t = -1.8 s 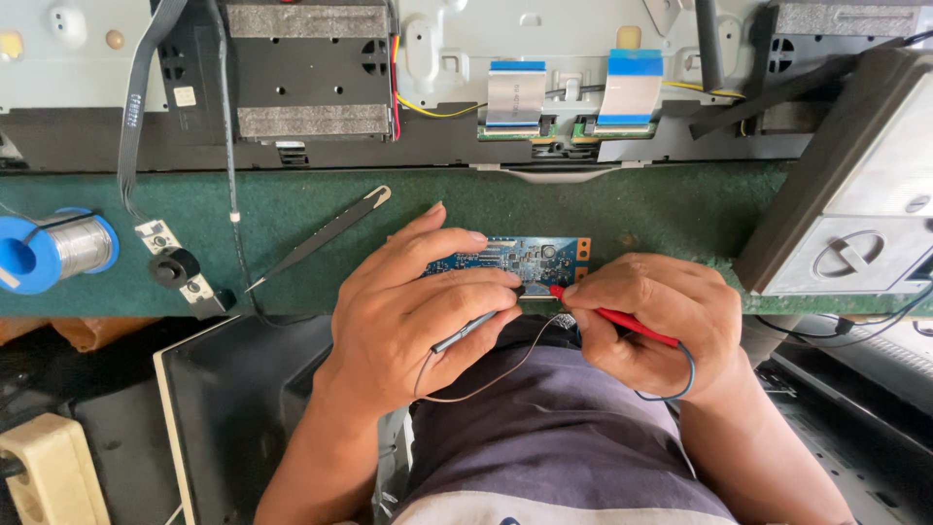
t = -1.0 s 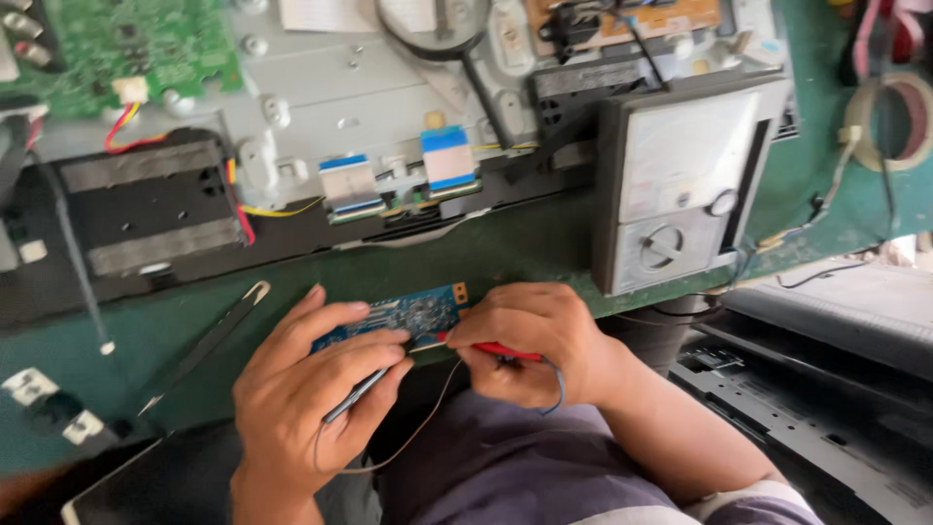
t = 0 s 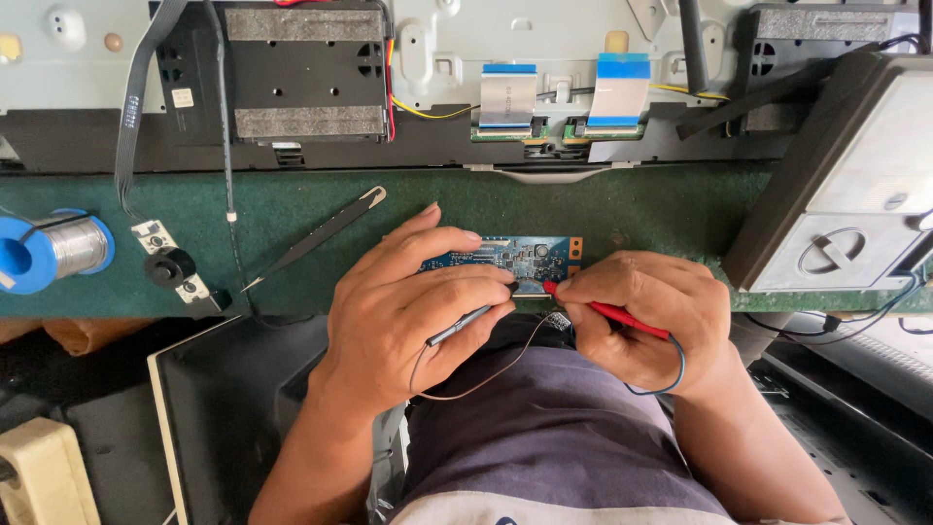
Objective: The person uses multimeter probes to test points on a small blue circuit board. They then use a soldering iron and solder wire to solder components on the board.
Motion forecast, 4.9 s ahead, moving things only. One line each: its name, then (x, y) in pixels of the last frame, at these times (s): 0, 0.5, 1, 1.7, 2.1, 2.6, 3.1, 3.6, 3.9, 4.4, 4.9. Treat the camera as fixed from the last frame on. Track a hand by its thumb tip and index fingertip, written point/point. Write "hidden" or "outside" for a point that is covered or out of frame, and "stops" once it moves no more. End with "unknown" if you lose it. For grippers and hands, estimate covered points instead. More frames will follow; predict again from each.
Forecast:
red multimeter probe: (606, 311) (607, 311) (606, 314) (662, 308) (672, 305) (665, 306) (662, 306) stops
right hand: (568, 302)/(566, 303) (577, 301)/(569, 307) (575, 310)/(567, 307) (632, 295)/(623, 291) (642, 295)/(645, 285) (635, 296)/(636, 290) (632, 296)/(630, 290) (630, 294)/(629, 289) (626, 293)/(628, 288) (621, 297)/(623, 289) (622, 295)/(635, 288)

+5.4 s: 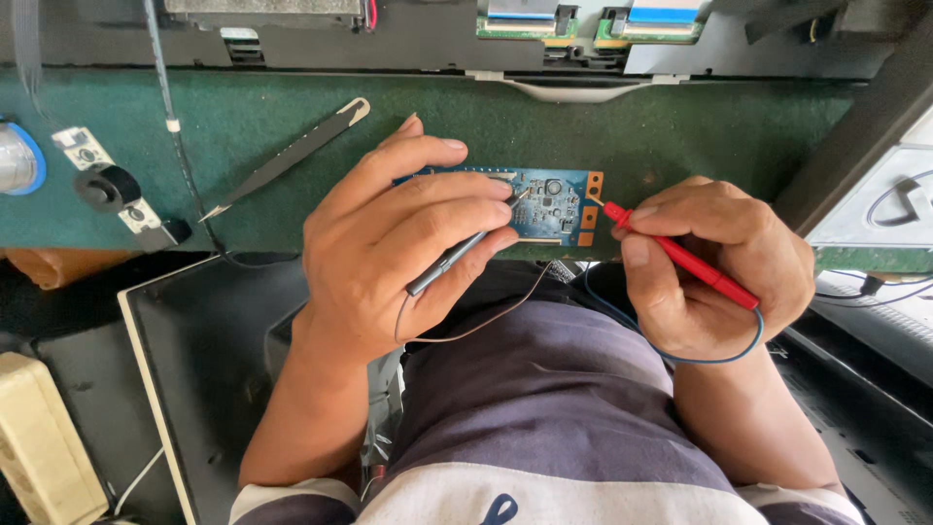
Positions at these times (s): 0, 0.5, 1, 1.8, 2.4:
red multimeter probe: (679, 255) (719, 283) (716, 299) (688, 281) (659, 238)
right hand: (637, 233)/(655, 228) (666, 238)/(682, 228) (659, 247)/(673, 234) (641, 222)/(652, 220) (660, 235)/(654, 238)

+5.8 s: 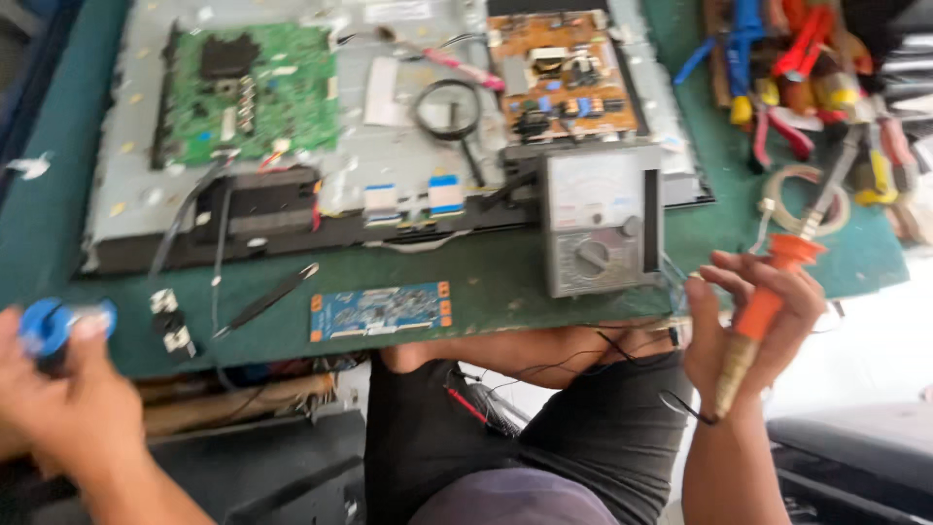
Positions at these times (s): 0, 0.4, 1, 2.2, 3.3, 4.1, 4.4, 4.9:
blue spool of solder wire: (64, 327) (109, 366) (192, 440) (355, 407) hidden (435, 519) (354, 437) (336, 345)
orange-handled soldering iron: (784, 265) (713, 196) (733, 197) hidden hidden (547, 466) (605, 375) (553, 348)
right hand: (696, 288)/(761, 282) (649, 236)/(692, 212) (665, 231)/(716, 213) (715, 519)/(721, 496) (519, 412)/(518, 415) (525, 523)/(540, 509) (582, 432)/(599, 413) (568, 386)/(572, 346)

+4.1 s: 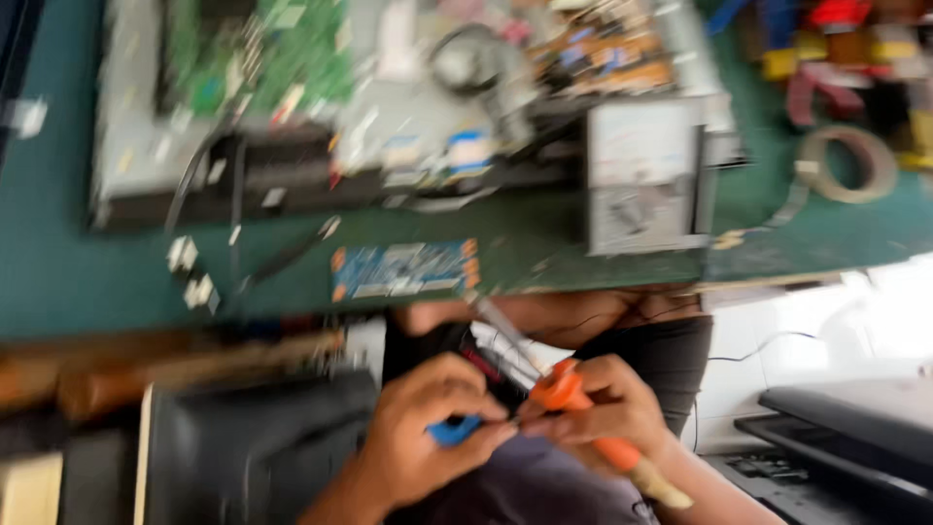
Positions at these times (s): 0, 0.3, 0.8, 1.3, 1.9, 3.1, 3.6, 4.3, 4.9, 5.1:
blue spool of solder wire: (455, 427) (386, 347) (366, 262) (382, 242) (382, 243) (385, 252) stops
orange-handled soldering iron: (566, 394) (638, 308) (582, 281) (566, 293) (575, 293) (566, 298) stops
left hand: (510, 428)/(501, 419) (440, 341)/(444, 334) (401, 260)/(405, 258) (403, 243)/(404, 250) (410, 255)/(405, 249) (398, 240)/(394, 258) stops
right hand: (538, 446)/(557, 432) (606, 363)/(626, 345) (594, 319)/(602, 280) (579, 308)/(585, 290) (596, 307)/(592, 291) (583, 317)/(582, 295) stops

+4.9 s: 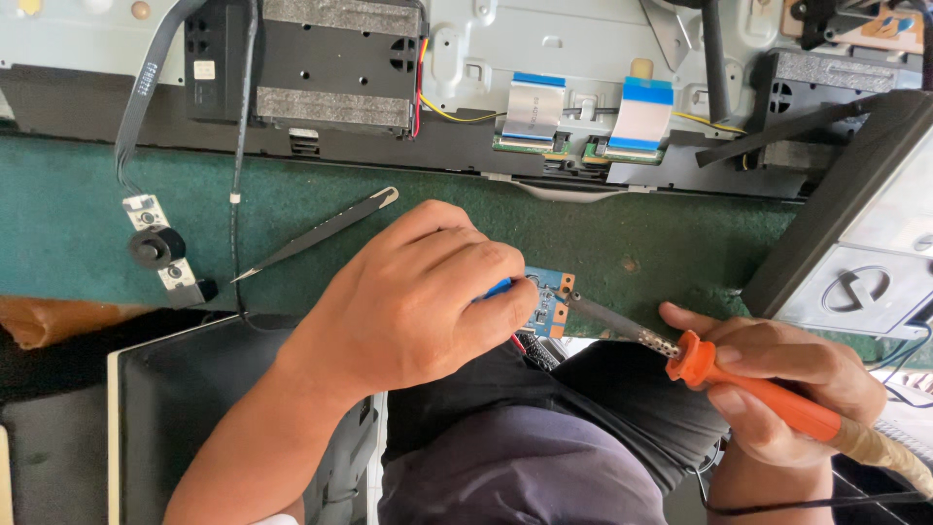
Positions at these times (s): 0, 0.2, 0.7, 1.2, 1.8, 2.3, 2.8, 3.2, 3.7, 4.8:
blue spool of solder wire: (493, 289) (495, 289) (498, 287) (497, 285) (494, 285) (484, 277) (478, 267) (482, 274) (497, 277) (504, 281)

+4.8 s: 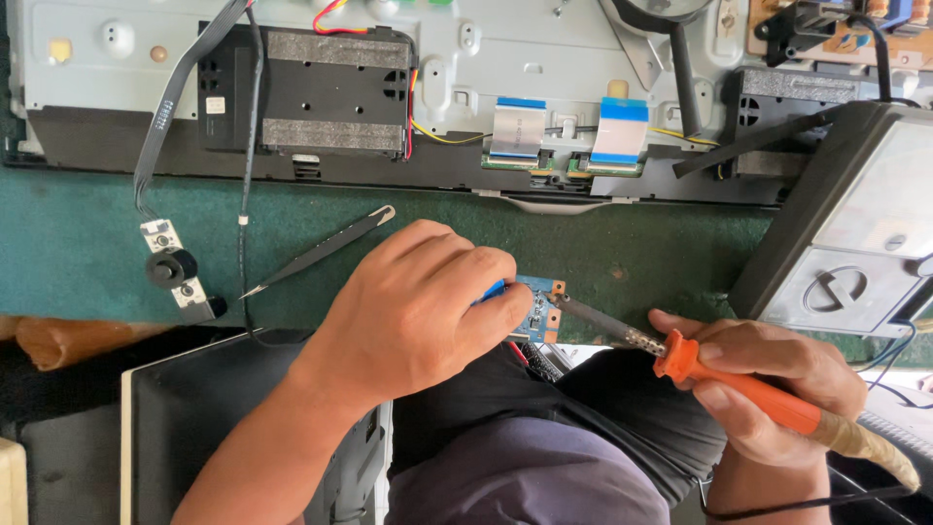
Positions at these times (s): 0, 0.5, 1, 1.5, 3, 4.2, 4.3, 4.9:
blue spool of solder wire: (491, 290) (493, 289) (488, 287) (398, 271) hidden (499, 50) stops
left hand: (500, 272)/(499, 309) (504, 273)/(502, 309) (501, 270)/(503, 306) (464, 283)/(440, 241) unknown

